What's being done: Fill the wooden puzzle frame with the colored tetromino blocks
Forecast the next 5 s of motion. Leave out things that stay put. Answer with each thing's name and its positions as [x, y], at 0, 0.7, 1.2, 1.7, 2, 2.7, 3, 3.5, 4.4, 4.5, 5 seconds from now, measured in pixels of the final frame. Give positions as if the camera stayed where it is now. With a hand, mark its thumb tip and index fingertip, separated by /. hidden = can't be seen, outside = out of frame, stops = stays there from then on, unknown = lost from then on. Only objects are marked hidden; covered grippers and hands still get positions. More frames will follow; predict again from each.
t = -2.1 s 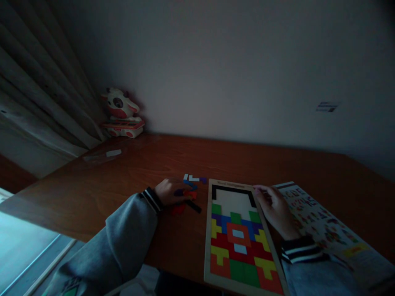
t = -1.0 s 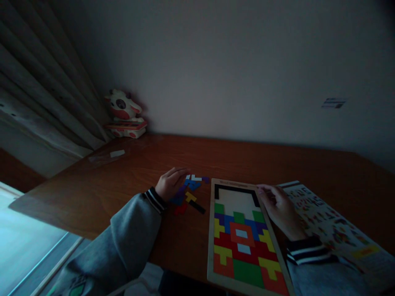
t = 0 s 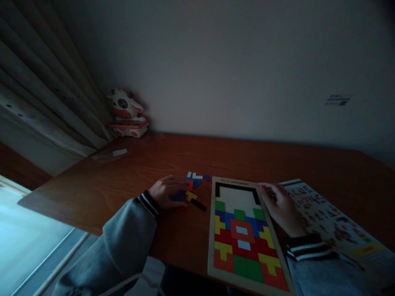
blue block: hidden hidden hidden [179, 193] [181, 195] [216, 181] [216, 184] [217, 181] [223, 195] [224, 196] [228, 204]
purple block: hidden hidden hidden hidden hidden [226, 183] [226, 184] [227, 184] [239, 181] stops
purple block: hidden hidden hidden hidden hidden [228, 183] [227, 184] [228, 185] [238, 179] stops
left hand: [186, 206]/[188, 190] [178, 200]/[183, 190] [180, 198]/[185, 188] [180, 198]/[186, 188] [182, 198]/[183, 193] [225, 186]/[224, 183] [226, 190]/[224, 185] [225, 186]/[223, 180] [225, 196]/[229, 196] [225, 197]/[229, 197] [219, 206]/[236, 199]
right hand: [261, 189]/[259, 186] [260, 189]/[258, 187] [260, 188]/[258, 187] [260, 189]/[258, 187] [260, 189]/[257, 188] [236, 186]/[232, 183] [230, 186]/[227, 184] [233, 185]/[229, 184] [242, 181]/[241, 179] stops

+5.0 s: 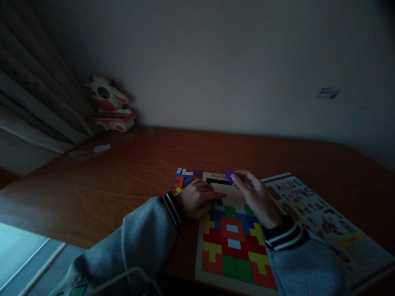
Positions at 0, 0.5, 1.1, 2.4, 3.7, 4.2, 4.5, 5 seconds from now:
purple block: [230, 177] [231, 177] [221, 187] [220, 205] stops
purple block: [229, 174] [230, 174] [219, 186] [171, 146] [189, 157] [217, 183] [227, 191] [235, 187]
left hand: [209, 203]/[227, 196] [205, 204]/[220, 202] [218, 192]/[218, 184] [170, 149]/[171, 150] [189, 160]/[188, 160] [216, 187]/[215, 185] [222, 201]/[224, 195] [229, 237]/[241, 228]
right hand: [234, 176]/[233, 174] [234, 176]/[234, 174] [224, 185]/[220, 183] [222, 203]/[220, 202] [223, 197]/[219, 195] [225, 193]/[220, 189] [231, 189]/[230, 190] [236, 186]/[232, 180]

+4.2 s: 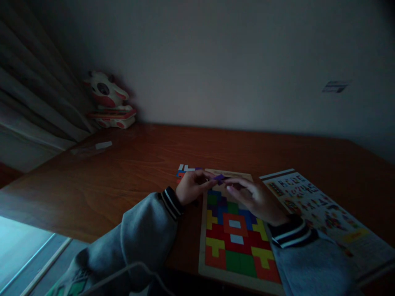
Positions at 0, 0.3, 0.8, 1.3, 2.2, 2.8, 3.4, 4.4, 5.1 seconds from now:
blue block: [190, 176] [190, 176] [190, 176] [190, 176] hidden hidden [220, 184] [240, 180] [245, 197]
purple block: [219, 178] [229, 186] [238, 183] [238, 196] [242, 205] stops
left hand: [218, 183]/[217, 181] [224, 197]/[227, 191] [232, 233]/[243, 223] [232, 233]/[235, 220] [215, 191]/[215, 187] [196, 178]/[201, 175] [222, 182]/[217, 178] [219, 176]/[216, 179] [219, 175]/[215, 178]
right hand: [228, 189]/[223, 185] [234, 185]/[232, 186] [238, 182]/[235, 176] [237, 195]/[240, 196] [242, 182]/[246, 192] [244, 180]/[245, 187] [229, 204]/[226, 195] [244, 184]/[242, 181] [244, 191]/[245, 194]

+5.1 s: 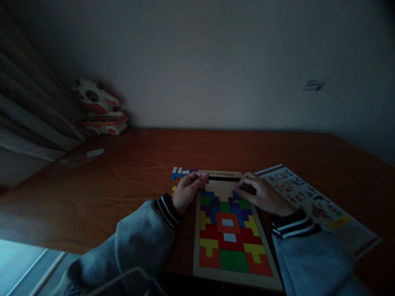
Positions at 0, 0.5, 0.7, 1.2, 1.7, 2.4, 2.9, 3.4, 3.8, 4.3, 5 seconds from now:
orange U-shaped block: [184, 184] [184, 184] [184, 184] [184, 184] [184, 184] [185, 182] [190, 183] [192, 183] [191, 185] [205, 193] [226, 190]
left hand: [209, 175]/[207, 179] [208, 175]/[207, 178] [203, 172]/[204, 174] [177, 160]/[177, 159] [191, 189]/[194, 181] [184, 191]/[186, 189] [189, 191]/[196, 190] [191, 190]/[197, 188] [192, 188]/[198, 184] [203, 195]/[208, 195] [218, 203]/[216, 186]
right hand: [235, 190]/[237, 192] [236, 192]/[234, 184] [235, 192]/[235, 183] [237, 181]/[237, 179] [238, 181]/[236, 180] [238, 181]/[235, 180] [237, 181]/[235, 180] [237, 181]/[235, 180] [237, 180]/[235, 180] [235, 184]/[232, 180] [227, 192]/[225, 193]

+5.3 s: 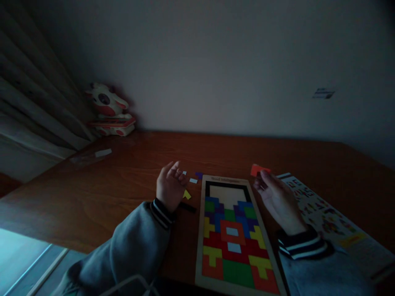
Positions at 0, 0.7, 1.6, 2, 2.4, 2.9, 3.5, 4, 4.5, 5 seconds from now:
orange U-shaped block: [259, 171] [258, 170] [232, 186] [220, 193] [215, 190] stops
yellow T-shaped block: [186, 195] [186, 195] [188, 190] [190, 191] [190, 191] [196, 188] [217, 197] [217, 196] stops
left hand: [175, 164]/[179, 164] [175, 181]/[174, 176] [185, 197]/[189, 185] [189, 198]/[191, 189] [190, 198]/[192, 189] [197, 195]/[198, 183] [217, 193]/[216, 188] [218, 202]/[219, 195] [213, 201]/[222, 199] [215, 211]/[222, 198]
right hand: [262, 173]/[261, 174] [254, 178]/[252, 174] [238, 190]/[233, 186] [227, 195]/[219, 196] [222, 201]/[215, 194] [224, 194]/[219, 184] [223, 194]/[221, 193] [232, 188]/[227, 184] [230, 191]/[226, 191] [228, 198]/[221, 198]

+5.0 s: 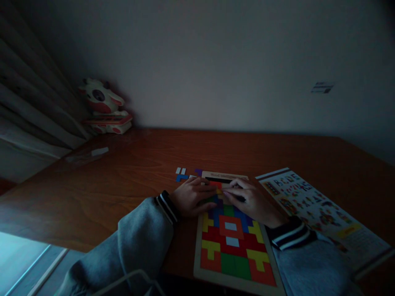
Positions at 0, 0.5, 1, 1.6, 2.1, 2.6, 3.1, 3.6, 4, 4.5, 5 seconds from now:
red block: hidden hidden hidden hidden hidden [170, 205] [185, 191] [223, 185] [227, 193] [222, 197] [224, 200]
left hand: [215, 206]/[221, 194] [212, 201]/[222, 192] [212, 202]/[220, 196] [211, 199]/[214, 192] [186, 190]/[190, 182] [163, 217]/[171, 199] [180, 200]/[184, 191] [225, 195]/[224, 186] [211, 181]/[214, 179] [215, 189]/[217, 185] [210, 187]/[213, 182]
right hand: [227, 194]/[221, 193] [227, 195]/[221, 194] [228, 193]/[221, 190] [227, 193]/[220, 187] [233, 187]/[226, 182] [247, 174]/[240, 169] [241, 178]/[237, 175] [230, 188]/[224, 182] [230, 190]/[225, 187] [224, 195]/[223, 190] [243, 182]/[239, 182]

